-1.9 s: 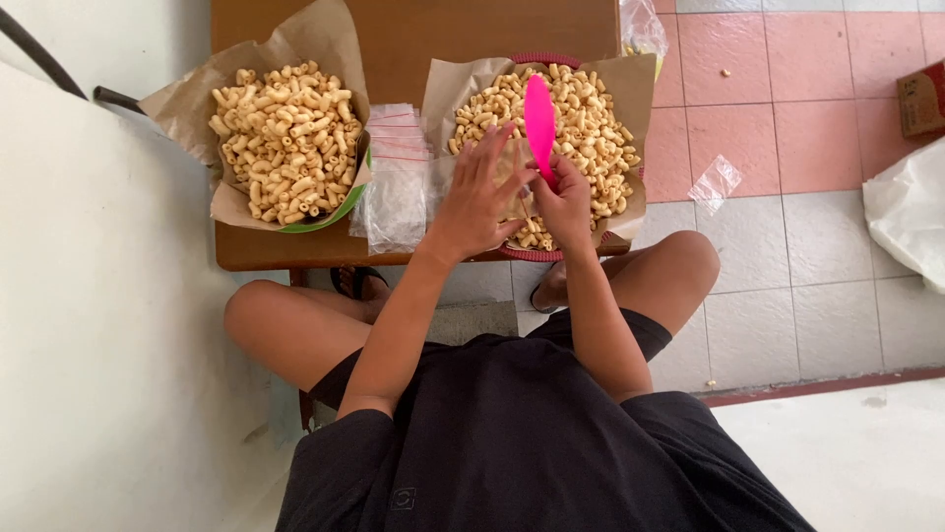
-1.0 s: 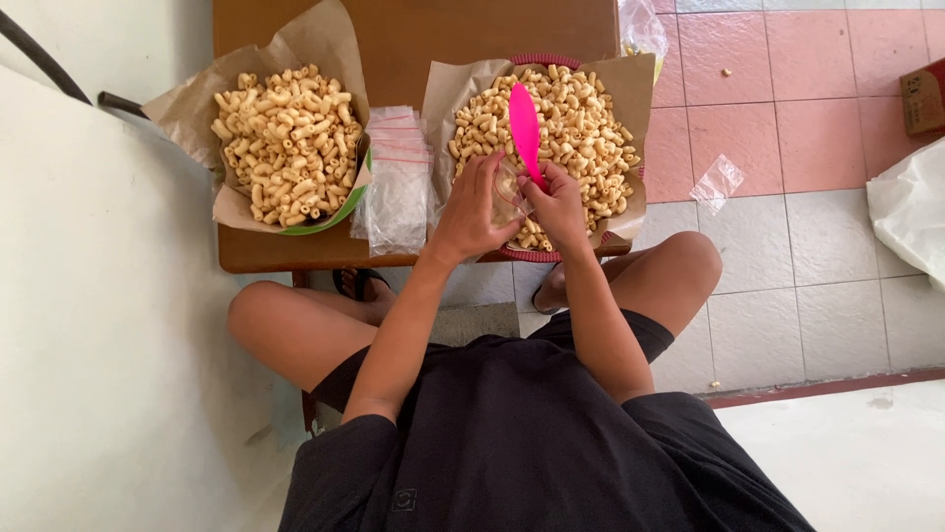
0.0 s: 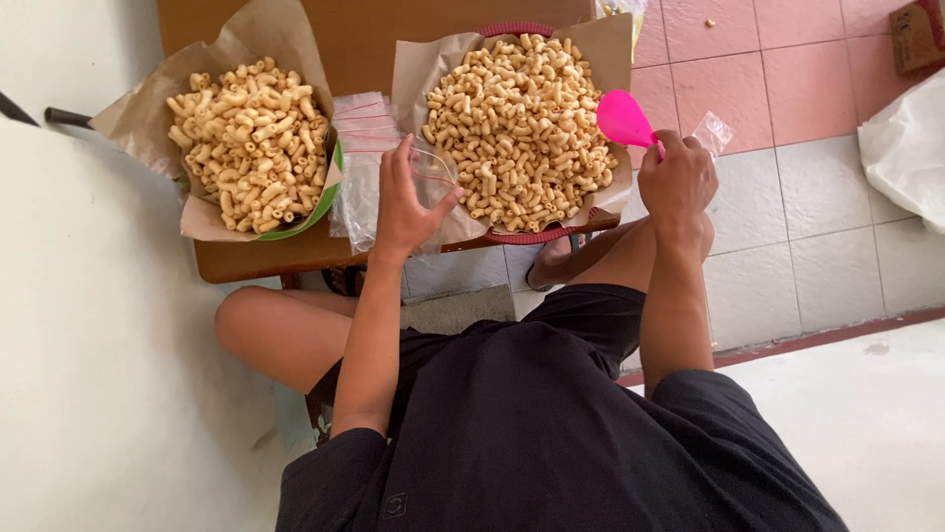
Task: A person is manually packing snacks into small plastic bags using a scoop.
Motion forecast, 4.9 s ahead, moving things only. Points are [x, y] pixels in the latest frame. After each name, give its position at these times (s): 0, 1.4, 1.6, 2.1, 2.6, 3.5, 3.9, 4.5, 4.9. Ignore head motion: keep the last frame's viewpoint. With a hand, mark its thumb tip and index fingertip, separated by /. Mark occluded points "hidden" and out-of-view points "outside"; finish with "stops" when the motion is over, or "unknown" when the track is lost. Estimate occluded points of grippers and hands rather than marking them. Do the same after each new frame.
pink plastic scoop: [626, 123] [564, 116] [620, 132] [617, 159] [604, 169] [519, 147] [534, 131] [562, 200] [551, 185]
small clear zip bag: [433, 180] [482, 165] [449, 176] [437, 183] [448, 182] [484, 174] [476, 174] [404, 200] [430, 216]
left hand: [461, 192]/[412, 136] [506, 186]/[469, 123] [474, 179]/[435, 133] [459, 186]/[416, 145] [479, 192]/[430, 142] [508, 196]/[469, 131] [503, 190]/[460, 133] [424, 197]/[385, 165] [456, 219]/[413, 181]
right hand: [653, 146]/[655, 138] [596, 149]/[593, 133] [647, 160]/[648, 151] [642, 179]/[640, 177] [628, 183]/[627, 185] [556, 167]/[554, 156] [569, 155]/[569, 144] [597, 203]/[601, 205] [581, 189]/[584, 191]

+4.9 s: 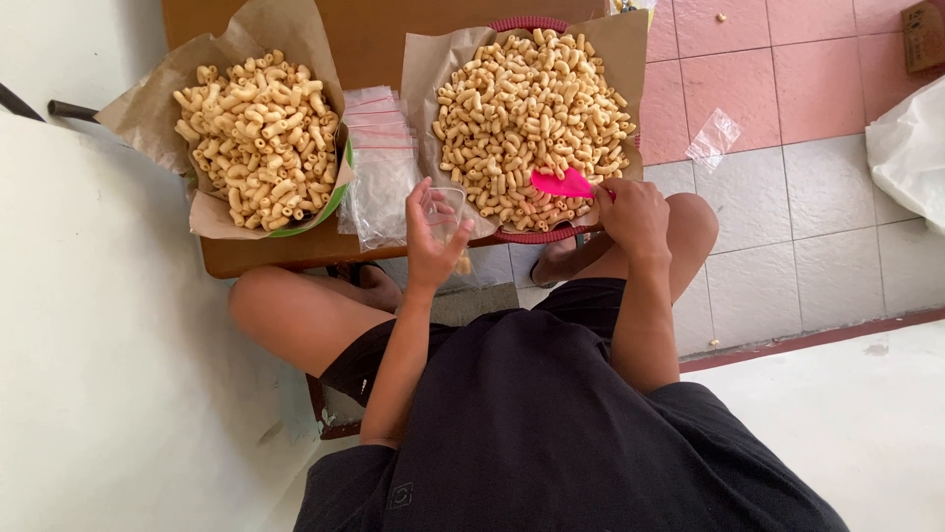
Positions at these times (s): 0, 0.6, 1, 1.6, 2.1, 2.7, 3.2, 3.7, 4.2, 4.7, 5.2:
pink plastic scoop: [564, 185] [576, 161] [538, 166] [604, 170] [571, 171] [546, 159] [610, 121] [603, 178] [598, 163] [550, 135] [602, 170]
small clear zip bag: [444, 216] [484, 192] [504, 184] [477, 183] [481, 182] [498, 175] [486, 179] [481, 171] stops
left hand: [471, 219]/[428, 180] [509, 208]/[470, 152] [527, 199]/[490, 143] [506, 197]/[464, 144] [506, 190]/[462, 140] [520, 189]/[481, 138] [510, 192]/[465, 136] [503, 185]/[456, 130] [515, 186]/[466, 129] stops
right hand: [595, 190]/[597, 191] [607, 179]/[609, 174] [571, 184]/[578, 175] [636, 188]/[641, 196] [595, 187]/[599, 188] [580, 179]/[585, 170] [635, 159]/[638, 152] [625, 194]/[629, 194] [627, 184]/[629, 182] [582, 161]/[590, 152] [631, 188]/[634, 193]

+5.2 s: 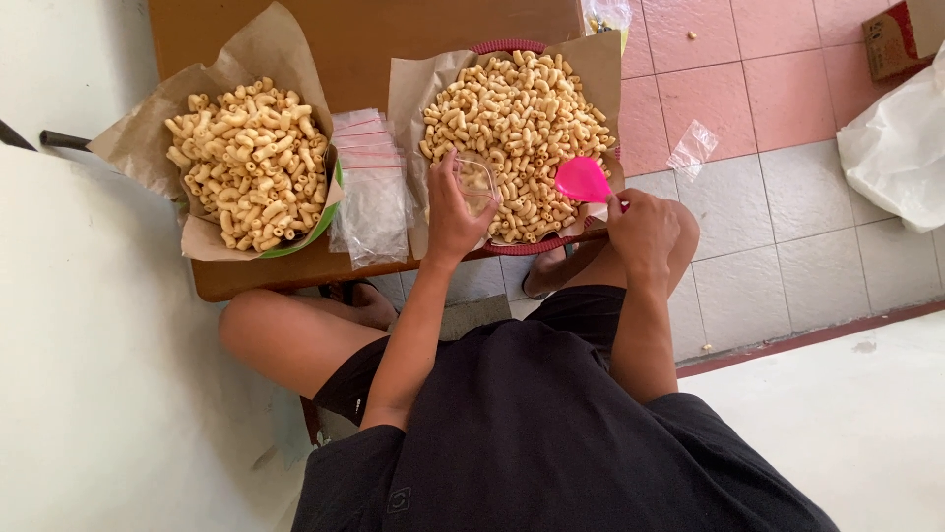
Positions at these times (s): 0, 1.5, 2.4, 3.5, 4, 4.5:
pink plastic scoop: [585, 182] [517, 165] [566, 177] [553, 175] [532, 163] [570, 161]
right hand: [613, 198]/[617, 202] [550, 187]/[554, 176] [587, 198]/[592, 197] [574, 195]/[577, 192] [565, 185]/[570, 178] [599, 184]/[598, 186]

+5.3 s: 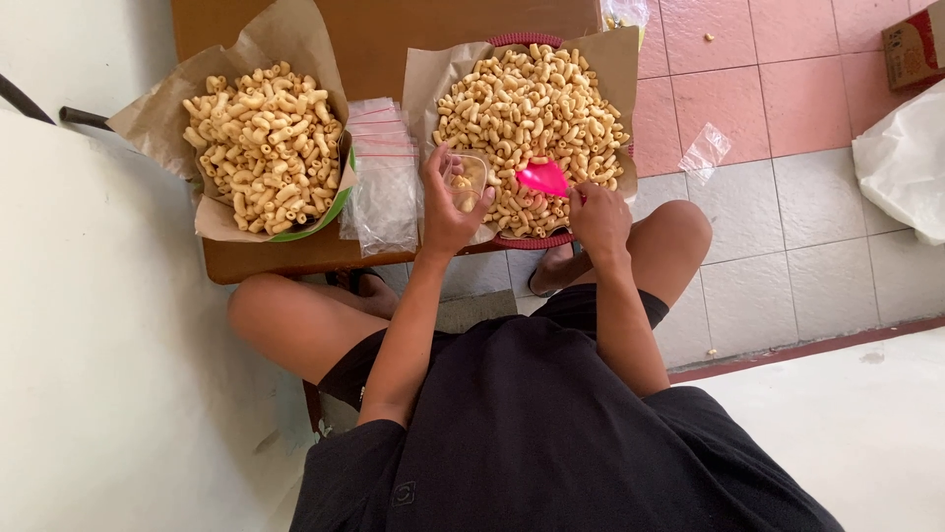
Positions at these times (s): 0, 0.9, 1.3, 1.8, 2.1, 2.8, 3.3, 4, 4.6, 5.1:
pink plastic scoop: [545, 179] [548, 159] [548, 156] [553, 162] [556, 162] [527, 110] [599, 59] [585, 108] [564, 138] [565, 142]
small clear zip bag: [467, 182] [470, 169] [463, 161] [465, 168] [470, 168] [479, 149] [448, 150] [451, 155] [467, 159] [477, 167]
left hand: [494, 189]/[444, 142] [498, 195]/[464, 128] [488, 180]/[450, 122] [487, 187]/[451, 130] [493, 188]/[454, 131] [502, 172]/[469, 110] [478, 164]/[433, 112] [479, 167]/[434, 115] [493, 176]/[452, 121] [496, 186]/[465, 127]
right hand: [570, 192]/[572, 194] [574, 155]/[579, 151] [574, 157]/[577, 152] [584, 161]/[585, 157] [587, 159]/[589, 157] [565, 123]/[566, 111] [632, 79]/[635, 69] [621, 109]/[619, 106] [605, 131]/[598, 138] [603, 135]/[594, 141]

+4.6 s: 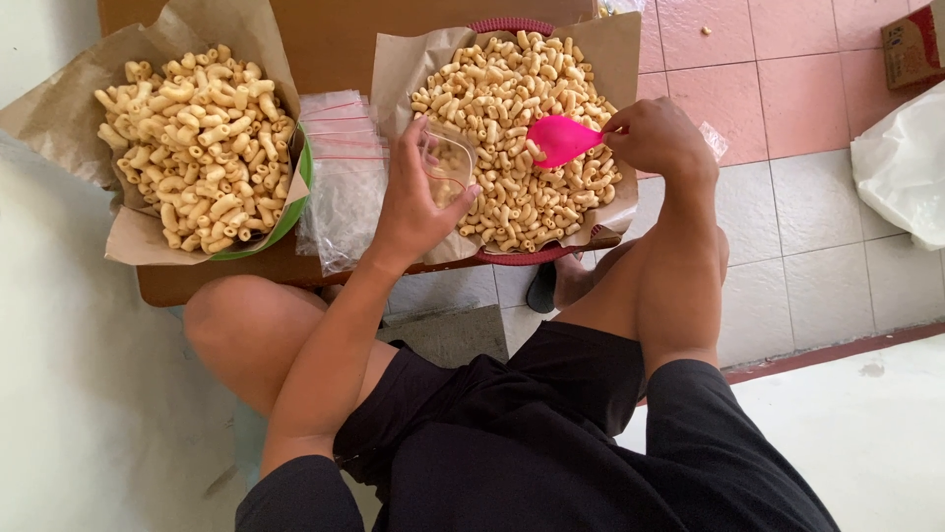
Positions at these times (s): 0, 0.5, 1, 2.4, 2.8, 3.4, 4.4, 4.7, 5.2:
pink plastic scoop: [564, 140] [564, 145] [541, 160] [559, 155] [552, 142] [543, 134] [536, 64] [529, 82] [531, 117]
left hand: [479, 188]/[428, 119] [483, 198]/[445, 126] [487, 204]/[449, 128] [473, 174]/[420, 108] [476, 178]/[426, 113] [481, 187]/[437, 120] [480, 181]/[431, 113] stops
right hand: [612, 133]/[604, 141] [610, 137]/[599, 144] [581, 155]/[582, 154] [611, 145]/[601, 156] [597, 134]/[590, 142] [591, 132]/[581, 131] [581, 84]/[585, 74] [565, 84]/[566, 78] [571, 120]/[567, 114]

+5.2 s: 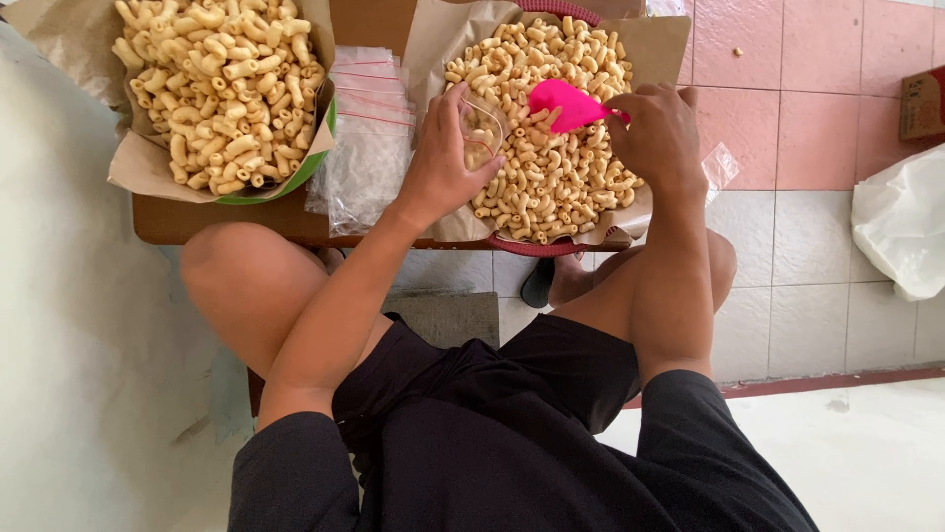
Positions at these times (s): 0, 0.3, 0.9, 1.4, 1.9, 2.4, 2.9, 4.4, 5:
pink plastic scoop: [570, 106] [561, 126] [541, 87] [590, 38] [542, 95] [675, 76] [681, 126] [555, 97] [585, 36]
small clear zip bag: [478, 136] [483, 135] [487, 137] [483, 132] [476, 136] [481, 133] [485, 137] [489, 139] [474, 114]
left hand: [503, 159]/[467, 85] [507, 162]/[469, 84] [511, 162]/[475, 88] [507, 159]/[471, 81] [500, 158]/[462, 84] [503, 161]/[467, 86] [506, 162]/[471, 86] [511, 164]/[477, 91] [491, 135]/[459, 70]
right hand: [610, 116]/[606, 108] [605, 127]/[594, 121] [586, 101]/[590, 85] [625, 69]/[630, 48] [586, 81]/[577, 80] [719, 95]/[714, 80] [739, 140]/[717, 133] [606, 101]/[602, 85] [632, 56]/[634, 42]

